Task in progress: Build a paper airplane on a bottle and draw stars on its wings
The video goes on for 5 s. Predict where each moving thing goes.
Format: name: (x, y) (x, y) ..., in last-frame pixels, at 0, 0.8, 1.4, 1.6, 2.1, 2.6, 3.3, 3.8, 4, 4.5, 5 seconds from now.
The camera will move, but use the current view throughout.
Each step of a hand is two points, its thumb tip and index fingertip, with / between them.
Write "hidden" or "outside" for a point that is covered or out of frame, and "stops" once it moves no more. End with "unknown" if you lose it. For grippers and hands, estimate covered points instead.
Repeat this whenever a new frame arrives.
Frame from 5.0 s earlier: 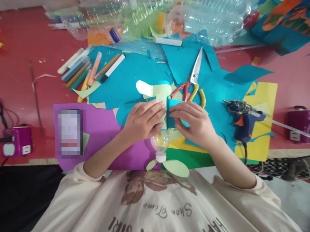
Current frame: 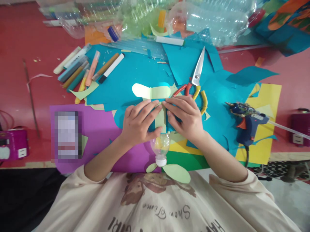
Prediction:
scissors with red and yellow handles: (195, 82) (195, 82) (195, 82) (194, 83) (230, 75) (265, 95) (216, 115) (214, 114) (213, 114) stops
left hand: (166, 127)/(163, 107) (157, 120)/(160, 106) (162, 115)/(165, 108) stops
right hand: (168, 112)/(158, 107) (168, 107)/(165, 104) (191, 91)/(194, 85) (176, 98)/(193, 82) (218, 82)/(215, 81) (239, 112)/(251, 93) (209, 123)/(216, 111) (210, 119)/(214, 111) (208, 119)/(214, 110) (208, 123)/(215, 108) (208, 117)/(214, 109)

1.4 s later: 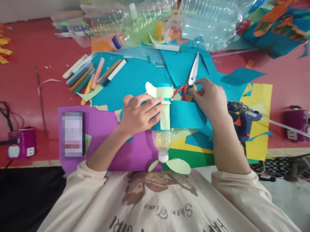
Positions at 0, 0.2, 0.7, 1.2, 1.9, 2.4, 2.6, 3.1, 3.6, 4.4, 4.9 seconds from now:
scissors with red and yellow handles: (191, 83) (190, 83) (218, 74) (244, 89) (209, 110) (207, 110) (207, 109) (207, 108) (206, 108) stops
left hand: (162, 113)/(164, 107) (159, 113)/(166, 107) (160, 113)/(163, 103) stops
right hand: (188, 91)/(191, 86) (175, 98)/(190, 83) (211, 82)/(208, 81) (228, 106)/(240, 90) (205, 120)/(212, 109) (206, 115)/(210, 109) (204, 115)/(210, 108) (204, 119)/(210, 106) (204, 113)/(209, 107) stops

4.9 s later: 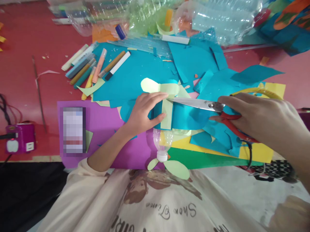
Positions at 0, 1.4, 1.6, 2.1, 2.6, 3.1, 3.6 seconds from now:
plastic bottle airplane with teal paper wings: (164, 118) (163, 118) (164, 117) (170, 116) (180, 126) (171, 126) (163, 104)
scissors with red and yellow handles: (216, 107) (216, 106) (225, 96) (197, 65) (191, 70) stops
small pale green paper scrap: hidden hidden (137, 84) (132, 70) stops
left hand: (167, 114)/(169, 98) (166, 114)/(169, 99) (135, 93)/(138, 80) (163, 145)/(154, 139) (173, 148)/(164, 139) (153, 141)/(147, 134) (139, 118)/(141, 108)
right hand: (213, 113)/(218, 104) (212, 114)/(218, 104) (217, 102)/(220, 98) (198, 79)/(199, 62) (186, 102)/(177, 95) (184, 101)/(182, 96) (185, 97)/(190, 85)

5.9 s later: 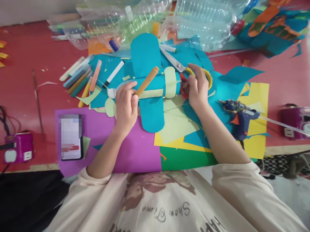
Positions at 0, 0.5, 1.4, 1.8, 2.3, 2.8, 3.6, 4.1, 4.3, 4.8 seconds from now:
plastic bottle airplane with teal paper wings: (149, 87) (150, 87) (149, 87) (149, 86) (150, 86) (152, 87) (154, 89) stops
ochre marker: (146, 83) (148, 86) (158, 104) (172, 126) (196, 103) (187, 109) (174, 128) (186, 129) (187, 116) (170, 108)
left hand: (135, 97)/(140, 96) (137, 100)/(143, 91) (146, 112)/(148, 107) (159, 128)/(160, 125) (141, 110)/(146, 107) (152, 114)/(152, 101) (150, 115)/(153, 103) (152, 124)/(160, 119) (153, 128)/(161, 121) (154, 126)/(158, 125)

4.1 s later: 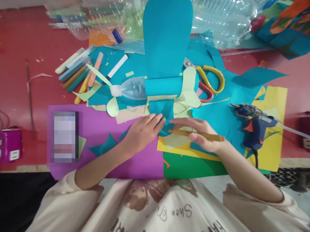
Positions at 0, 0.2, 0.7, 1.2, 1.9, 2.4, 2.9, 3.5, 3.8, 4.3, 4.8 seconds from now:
ochre marker: (197, 135) (199, 120) (178, 109) (185, 106) (181, 110) (189, 103) (191, 104) (190, 106) (174, 109) (170, 112) (174, 111)
left hand: (156, 126)/(164, 121) (157, 130)/(166, 123) (158, 129)/(162, 127) (158, 129)/(157, 105) (161, 129)/(156, 99) (160, 128)/(156, 99) stops
right hand: (189, 136)/(169, 126) (185, 117)/(175, 115) (169, 106)/(155, 102) (177, 103)/(164, 100) (167, 108)/(160, 109) (181, 96)/(164, 99) (182, 97)/(168, 101) (179, 101)/(168, 104) (157, 108)/(156, 110) (157, 112)/(158, 114) (161, 110)/(164, 114)

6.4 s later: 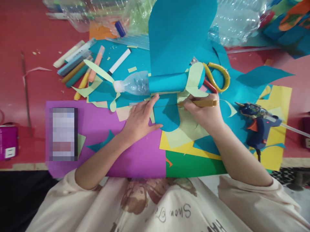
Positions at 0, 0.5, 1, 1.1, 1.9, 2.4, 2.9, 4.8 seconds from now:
ochre marker: (199, 103) (218, 116) (202, 114) (202, 114) (195, 119) (189, 125) (185, 130) hidden
left hand: (162, 126)/(159, 95) (165, 126)/(158, 95) (164, 126)/(159, 95) (164, 126)/(159, 95) (164, 126)/(159, 95) (165, 127)/(159, 96) (165, 126)/(159, 96) (157, 119)/(158, 99)
right hand: (183, 99)/(187, 110) (201, 104)/(196, 116) (187, 107)/(190, 112) (186, 106)/(189, 111) (180, 113)/(183, 118) (175, 120)/(173, 123) (172, 126)/(171, 129) unknown

